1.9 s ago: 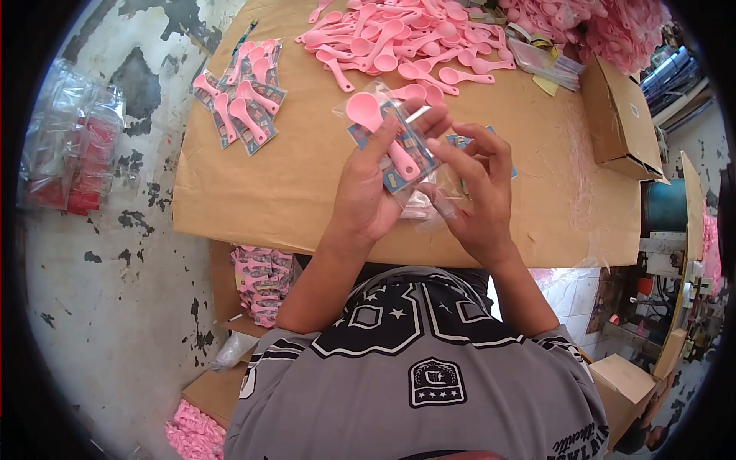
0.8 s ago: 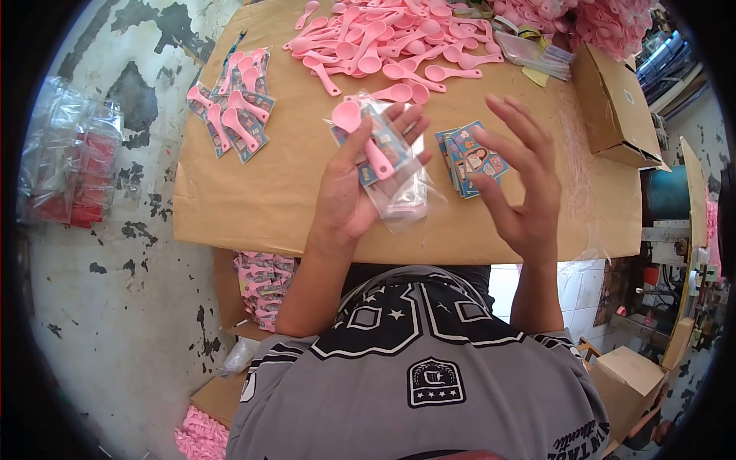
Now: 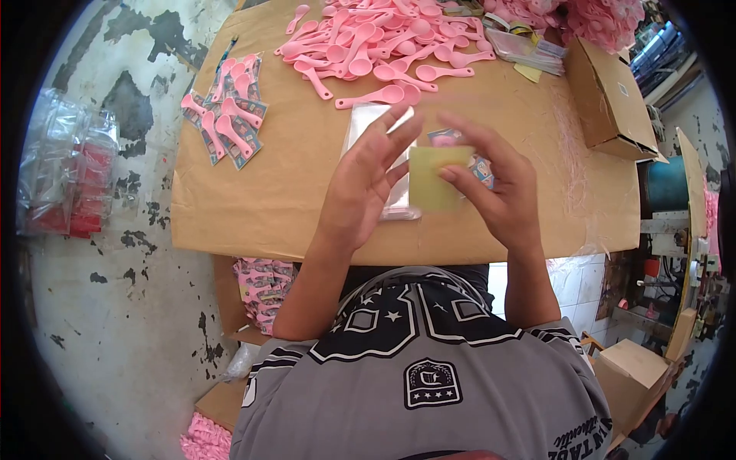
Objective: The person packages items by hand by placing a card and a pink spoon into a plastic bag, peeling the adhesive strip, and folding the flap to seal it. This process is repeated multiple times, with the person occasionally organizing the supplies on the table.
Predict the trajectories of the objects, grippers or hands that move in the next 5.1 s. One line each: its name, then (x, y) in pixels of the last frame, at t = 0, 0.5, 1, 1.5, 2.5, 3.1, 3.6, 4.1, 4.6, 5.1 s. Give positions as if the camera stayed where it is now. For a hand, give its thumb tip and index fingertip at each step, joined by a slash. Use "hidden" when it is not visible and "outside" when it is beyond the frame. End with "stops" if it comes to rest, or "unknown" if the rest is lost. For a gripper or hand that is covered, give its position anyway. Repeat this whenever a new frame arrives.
bagged pink spoon with card: (437, 176) (423, 197) (438, 204) (427, 208) (413, 197) (424, 189) (432, 202) (430, 209) (238, 115) (247, 121)
left hand: (370, 129)/(399, 107) (432, 169)/(418, 118) (450, 194)/(443, 133) (440, 185)/(421, 128) (420, 174)/(409, 135) (426, 171)/(425, 149) (409, 180)/(414, 167) (406, 196)/(397, 171) (240, 138)/(232, 120) (351, 165)/(339, 170)
right hand: (442, 173)/(446, 128) (465, 145)/(477, 115) (471, 141)/(473, 127) (515, 153)/(517, 128) (612, 142)/(602, 119) (461, 166)/(454, 151) (464, 174)/(452, 171) (452, 191)/(451, 182) (499, 157)/(507, 144) (486, 150)/(494, 151)

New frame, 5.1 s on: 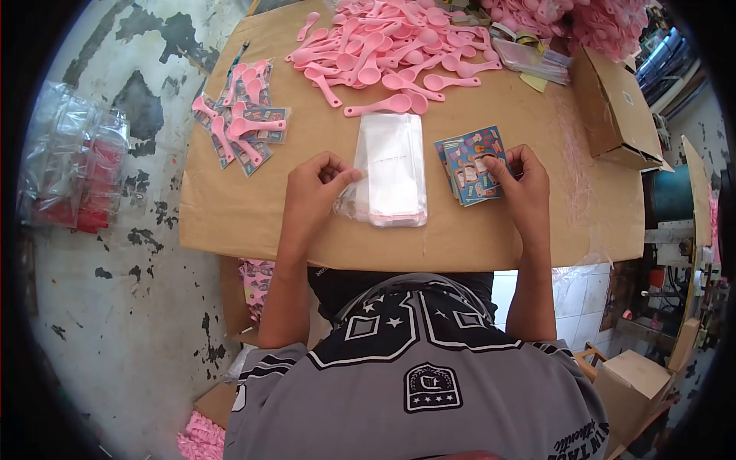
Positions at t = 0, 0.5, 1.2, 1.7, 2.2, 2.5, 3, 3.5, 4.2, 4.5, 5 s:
clear plastic bag: (359, 172) (325, 155) (323, 172) (337, 179) (370, 173) (363, 192) (365, 192) (319, 187) (294, 191) (298, 184) (296, 174)
blue illustrated card: (476, 158) (485, 155) (398, 180) (393, 183) (387, 184) (387, 193) (374, 181) (322, 179) (304, 179) (308, 175) (298, 168)
pink plastic spoon: (450, 82) (450, 82) (450, 82) (450, 82) (450, 82) (450, 82) (450, 82) (450, 82) (463, 92) (461, 103) (456, 141)
left hand: (358, 172)/(347, 177) (319, 164)/(330, 163) (338, 173)/(341, 161) (363, 173)/(366, 159) (375, 167)/(364, 125) (357, 161)/(353, 114) (370, 160)/(383, 133) (300, 151)/(311, 137) (269, 164)/(288, 140) (268, 163)/(291, 136) (258, 156)/(278, 131)
right hand: (491, 159)/(499, 161) (501, 161)/(489, 161) (409, 195)/(405, 189) (425, 194)/(423, 182) (404, 197)/(402, 194) (400, 199)/(412, 208) (387, 192)/(412, 187) (487, 113)/(485, 101) (476, 115)/(481, 109) (476, 122)/(477, 112) (479, 153)/(480, 146)

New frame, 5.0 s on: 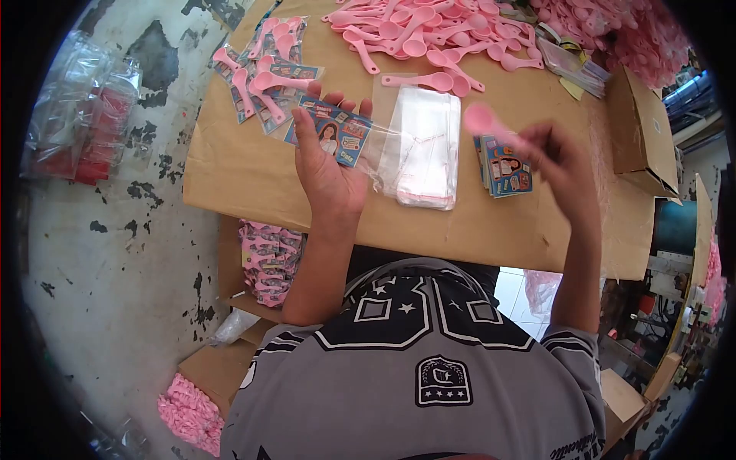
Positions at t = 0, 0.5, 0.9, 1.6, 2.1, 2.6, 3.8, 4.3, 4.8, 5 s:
clear plastic bag: (336, 135) (363, 127) (366, 125) (354, 129) (416, 169) (417, 151) (457, 197) (449, 191) (452, 185) (456, 197)
blue illustrated card: (329, 130) (358, 122) (361, 121) (347, 124) (417, 167) (416, 147) (457, 200) (449, 192) (451, 186) (455, 199)
pink plastic spoon: (500, 131) (450, 167) (443, 178) (458, 186) (426, 178) (416, 136) hidden hidden hidden (451, 225)
left hand: (290, 111)/(314, 87) (335, 93)/(359, 72) (337, 92)/(364, 67) (323, 111)/(351, 76) (415, 160)/(442, 128) (420, 115)/(448, 105) (479, 189)/(479, 130) (469, 177)/(470, 152) (448, 167)/(454, 153) (443, 176)/(449, 166)
right hand: (521, 148)/(523, 141) (484, 189)/(483, 181) (482, 199)/(478, 190) (503, 215)/(499, 203) (483, 233)/(491, 212) (507, 237)/(511, 220) (500, 150)/(510, 131) (593, 148)/(598, 145) (488, 166)/(482, 155) (497, 180)/(489, 176)

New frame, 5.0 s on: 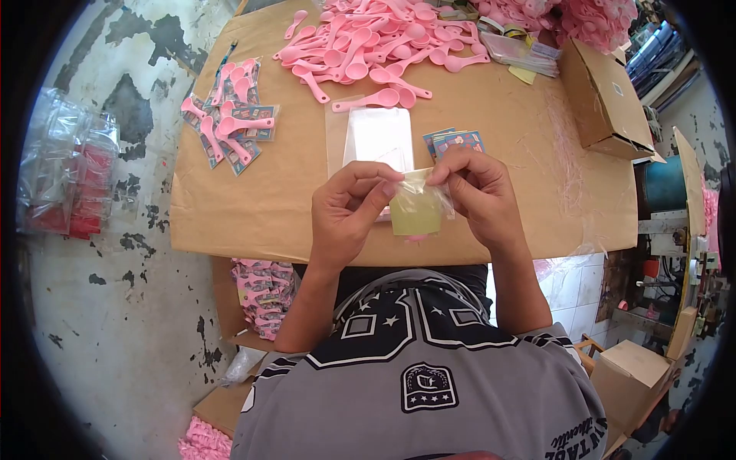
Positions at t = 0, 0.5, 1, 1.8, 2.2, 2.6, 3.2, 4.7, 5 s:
clear plastic bag: (416, 205) (410, 209) (246, 111) stops
blue illustrated card: (416, 207) (410, 210) (248, 112) stops
pink plastic spoon: (416, 232) (323, 165) (241, 109) stops
clear plastic bag: (336, 140) (336, 140) (336, 140) (327, 171) (330, 180) (319, 164) (358, 160) (368, 156) (361, 138)
blue illustrated card: (459, 145) (459, 145) (462, 160) (503, 136) (406, 173) (421, 169) (421, 174) (414, 190) (424, 180)
left hand: (389, 188)/(394, 177) (378, 204)/(377, 175) (316, 157)/(301, 155) (332, 171)/(316, 159) (325, 163)/(317, 166) (317, 157)/(323, 143) (361, 157)/(369, 133) (382, 161)/(384, 136) (384, 161)/(389, 135)
right hand: (443, 181)/(434, 178) (429, 194)/(427, 164) (482, 162)/(496, 161) (516, 143)/(506, 148) (421, 178)/(421, 185) (436, 181)/(435, 176) (435, 183)/(433, 175) (431, 195)/(427, 189) (442, 184)/(438, 178)

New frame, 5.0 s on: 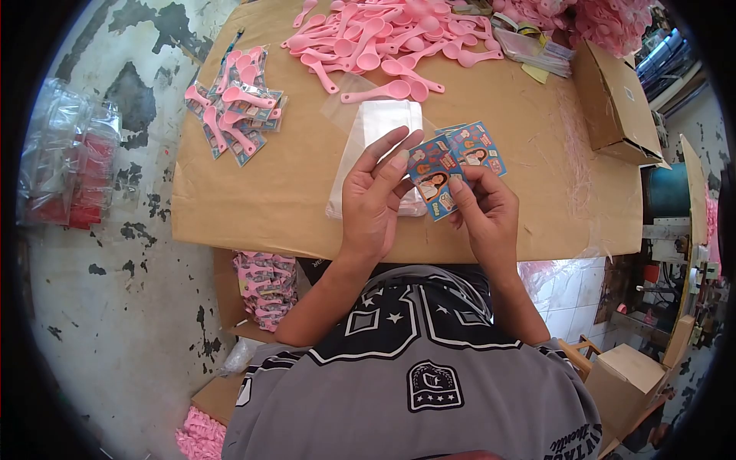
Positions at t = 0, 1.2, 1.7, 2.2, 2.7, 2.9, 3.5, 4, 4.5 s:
clear plastic bag: (377, 132) (412, 156) (384, 188) (371, 176) (356, 172) (319, 167) (309, 184) (305, 145) (386, 162)
blue illustrated card: (436, 177) (410, 159) (392, 189) (375, 175) (360, 170) (319, 165) (300, 180) (301, 143) (380, 160)
pink plastic spoon: (411, 75) (411, 75) (411, 75) (411, 75) (411, 75) (411, 75) (432, 79) (385, 176) (370, 149)
left hand: (397, 156)/(402, 130) (409, 182)/(402, 135) (369, 150)/(356, 100) (374, 147)/(388, 125) (351, 133)/(373, 121) (295, 132)/(314, 119) (254, 161)/(287, 135) (247, 135)/(283, 102) (344, 128)/(382, 110)
right hand: (455, 182)/(450, 175) (430, 182)/(429, 182) (411, 200)/(417, 201) (396, 193)/(425, 183) (404, 212)/(399, 201) (451, 153)/(447, 139) (451, 87)/(457, 81) (414, 197)/(409, 186) (412, 187)/(429, 161)

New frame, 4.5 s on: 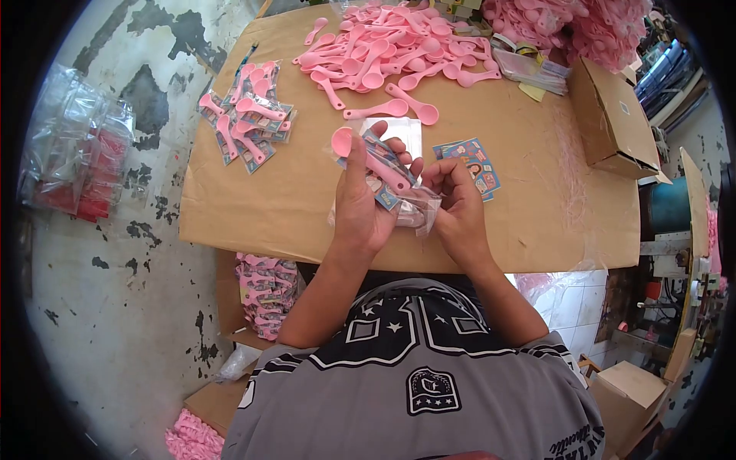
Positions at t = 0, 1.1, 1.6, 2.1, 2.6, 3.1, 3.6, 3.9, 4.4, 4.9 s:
clear plastic bag: (384, 172) (399, 201) (422, 220) (416, 215) (408, 197) (426, 215) (388, 190) (263, 118) (267, 109) (267, 109)
blue illustrated card: (379, 170) (399, 203) (422, 223) (416, 218) (408, 198) (425, 216) (389, 191) (265, 119) (269, 111) (269, 111)
pink plastic spoon: (370, 160) (395, 236) hidden hidden hidden (422, 248) (312, 155) (260, 113) (262, 107) (262, 107)
clear plastic bag: hidden hidden (356, 153) (356, 153) (356, 153) (356, 153) (356, 153) (356, 153) (357, 185) (351, 176)
blue illustrated card: (471, 166) (471, 166) (471, 166) (471, 166) (471, 166) (471, 166) (471, 166) (471, 166) (482, 161) (499, 162)
left hand: (347, 140)/(382, 125) (392, 179)/(401, 151) (430, 206)/(424, 149) (422, 198)/(419, 166) (397, 179)/(403, 161) (395, 189)/(400, 186) (365, 192)/(372, 171) (252, 127)/(248, 105) (360, 172)/(341, 175) (351, 173)/(343, 180)
right hand: (408, 196)/(425, 173) (408, 198)/(424, 143) (447, 169)/(449, 146) (525, 135)/(527, 133) (430, 175)/(424, 167) (459, 189)/(446, 192) (457, 187)/(466, 163) (508, 162)/(517, 150) (486, 172)/(494, 176) (499, 168)/(496, 171)

